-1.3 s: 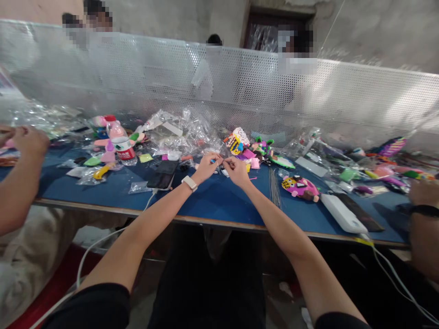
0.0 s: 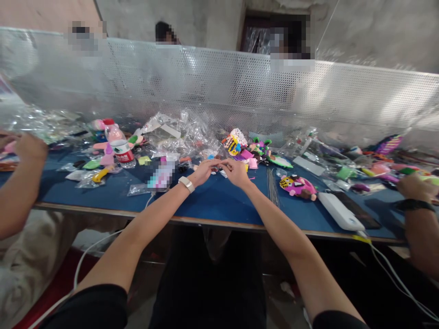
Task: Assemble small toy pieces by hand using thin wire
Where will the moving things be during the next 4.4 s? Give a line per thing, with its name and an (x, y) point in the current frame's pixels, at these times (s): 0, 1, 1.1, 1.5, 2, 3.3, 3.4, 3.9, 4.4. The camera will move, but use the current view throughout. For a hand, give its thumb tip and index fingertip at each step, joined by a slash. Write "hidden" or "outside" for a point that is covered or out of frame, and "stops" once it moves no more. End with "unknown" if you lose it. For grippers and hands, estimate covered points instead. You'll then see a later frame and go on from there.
left hand: (219, 162)/(220, 163) (226, 166)/(221, 173) (222, 161)/(221, 168) (223, 164)/(224, 160) (224, 163)/(222, 160) (221, 166)/(220, 166) stops
right hand: (220, 165)/(218, 166) (225, 159)/(225, 161) (225, 158)/(225, 160) (223, 160)/(224, 163) stops

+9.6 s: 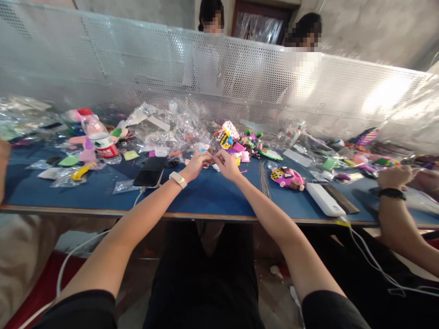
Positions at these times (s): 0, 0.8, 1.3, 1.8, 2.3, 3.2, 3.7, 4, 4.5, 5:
left hand: (212, 157)/(212, 160) (216, 154)/(216, 158) (218, 154)/(215, 151) (217, 157)/(213, 157) (220, 157)/(216, 158) (214, 153)/(211, 160) (215, 151)/(210, 157) (217, 155)/(218, 155) stops

